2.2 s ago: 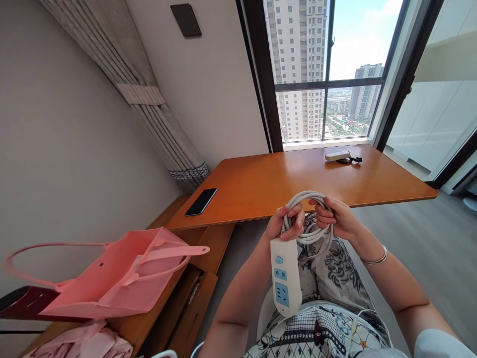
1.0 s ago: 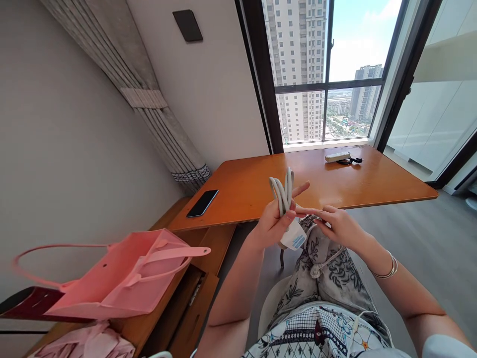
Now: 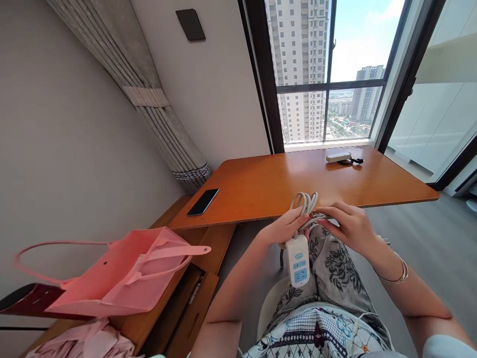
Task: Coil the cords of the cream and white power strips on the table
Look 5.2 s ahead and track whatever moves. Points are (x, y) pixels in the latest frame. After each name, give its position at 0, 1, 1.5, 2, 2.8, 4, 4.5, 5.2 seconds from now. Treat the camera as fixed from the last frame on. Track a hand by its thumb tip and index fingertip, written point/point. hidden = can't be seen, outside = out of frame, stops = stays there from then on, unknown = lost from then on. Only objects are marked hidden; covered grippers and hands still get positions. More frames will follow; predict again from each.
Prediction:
white power strip with blue sockets and cord: (298, 261) (281, 275) (296, 248) (303, 249) (310, 246) (316, 245) (323, 243) (331, 223)
left hand: (314, 218)/(310, 224) (288, 206)/(292, 215) (300, 203)/(307, 210) (299, 194)/(302, 207) (302, 191)/(306, 207) (300, 192)/(300, 203) (298, 189)/(297, 200) (296, 190)/(293, 205)
right hand: (320, 220)/(314, 213) (324, 195)/(310, 207) (324, 194)/(315, 203) (330, 200)/(315, 202) (327, 198)/(318, 202) (325, 213)/(326, 197) (315, 239)/(310, 217) (337, 233)/(317, 203)

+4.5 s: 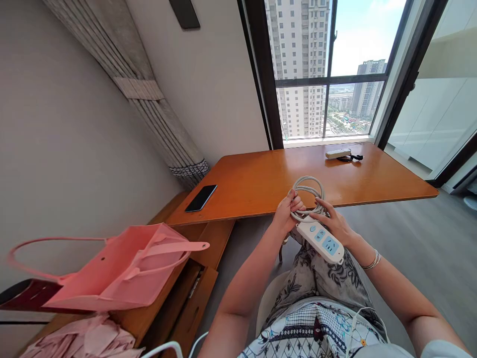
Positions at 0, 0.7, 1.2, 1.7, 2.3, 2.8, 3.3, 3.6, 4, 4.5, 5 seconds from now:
white power strip with blue sockets and cord: (321, 240) (330, 220) (334, 212) (325, 209) (322, 203) (329, 212) (326, 210) (325, 213) (324, 215) (326, 215) (322, 207)
left hand: (296, 185)/(295, 197) (295, 187)/(291, 202) (304, 192)/(300, 208) (305, 196)/(301, 208) (302, 196)/(298, 208) (300, 196)/(311, 210) (309, 200)/(308, 205) (310, 196)/(313, 211) (313, 198)/(315, 211) (322, 207)/(318, 211) (317, 200)/(313, 206)
right hand: (314, 236)/(308, 214) (336, 230)/(316, 200) (335, 218)/(322, 210) (329, 211)/(321, 185) (330, 196)/(315, 195) (327, 204)/(325, 206) (322, 204)/(319, 202) (322, 207)/(318, 207) (318, 211)/(319, 205) (319, 209)/(318, 206) (325, 214)/(324, 203)

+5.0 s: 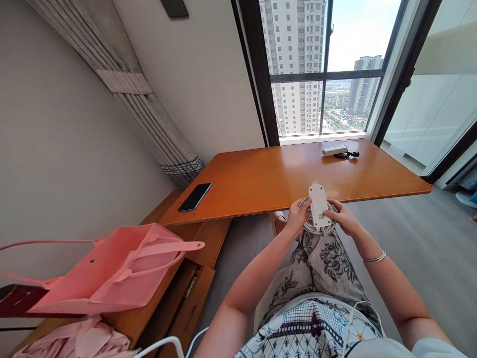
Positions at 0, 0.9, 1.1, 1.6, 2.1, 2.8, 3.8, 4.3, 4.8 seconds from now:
white power strip with blue sockets and cord: (318, 205) (333, 179) (352, 172) (362, 170) (362, 170) (363, 170) (364, 172) (362, 174) (354, 175)
left hand: (313, 197)/(309, 204) (322, 194)/(318, 184) (304, 191)/(304, 184) (297, 192)/(300, 190) (298, 193)/(301, 193) stops
right hand: (322, 211)/(320, 201) (337, 184)/(338, 178) (355, 175)/(355, 174) (365, 172)/(369, 169) (368, 170)/(366, 166) (374, 170)/(373, 168) (357, 169)/(363, 173) (352, 174)/(363, 172) (342, 180)/(349, 180)

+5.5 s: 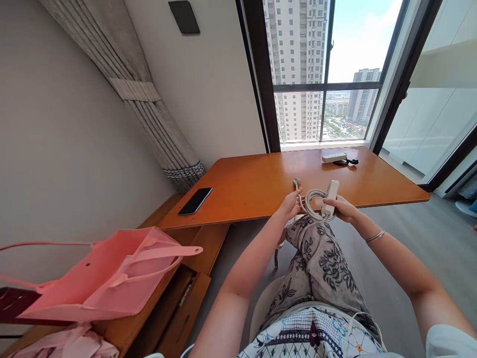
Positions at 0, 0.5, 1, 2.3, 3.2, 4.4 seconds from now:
white power strip with blue sockets and cord: (330, 197) (322, 209) (320, 210) (326, 212) (324, 215) (324, 217)
left hand: (304, 188)/(305, 192) (313, 203)/(307, 187) (312, 213)/(321, 200) (309, 213)/(312, 213) (311, 225)/(318, 217) (311, 223)/(314, 220)
right hand: (321, 200)/(320, 199) (313, 224)/(308, 203) (314, 231)/(313, 197) (316, 230)/(312, 210) (317, 227)/(312, 215) (315, 233)/(308, 209)

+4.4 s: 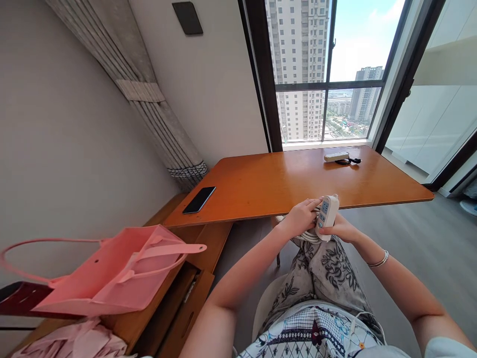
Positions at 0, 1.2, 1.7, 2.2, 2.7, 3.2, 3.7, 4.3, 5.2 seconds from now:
white power strip with blue sockets and cord: (326, 216) (328, 221) (327, 221) (326, 221) (326, 222) (324, 223) (321, 227) (318, 228) (333, 211)
left hand: (313, 222)/(316, 218) (311, 230)/(315, 223) (313, 232)/(313, 224) (309, 230)/(314, 222) (318, 217)/(323, 214) (315, 201)/(319, 206) (317, 199)/(317, 212) (323, 206)/(319, 216) (310, 213)/(308, 212)
right hand: (317, 231)/(311, 208) (318, 239)/(313, 223) (318, 238)/(312, 220) (318, 238)/(311, 222) (321, 238)/(312, 214) (319, 239)/(310, 213) (316, 248)/(305, 229) (309, 250)/(312, 209) (324, 226)/(320, 202)

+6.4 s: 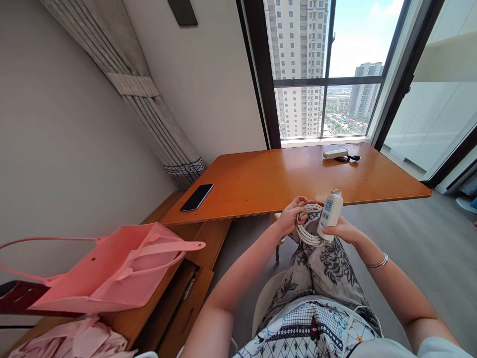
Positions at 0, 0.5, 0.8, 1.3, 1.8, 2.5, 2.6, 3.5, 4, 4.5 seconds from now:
white power strip with blue sockets and cord: (330, 215) (328, 214) (328, 215) (323, 213) (320, 214) (318, 212) (317, 212) (320, 206) (322, 203) (326, 200)
left hand: (309, 208)/(306, 202) (314, 213)/(311, 200) (317, 213)/(317, 197) (313, 211)/(318, 195) (311, 213)/(318, 214) (310, 208)/(317, 205) (310, 209)/(317, 206) (309, 201)/(312, 199) (309, 203)/(305, 195) (297, 196)/(305, 203)
right hand: (321, 231)/(313, 202) (316, 227)/(316, 199) (317, 228)/(312, 206) (316, 222)/(323, 210) (315, 222)/(322, 201) (313, 219)/(327, 200) (313, 219)/(333, 197) (320, 210)/(325, 199) (322, 207)/(328, 201) (324, 204)/(332, 200)

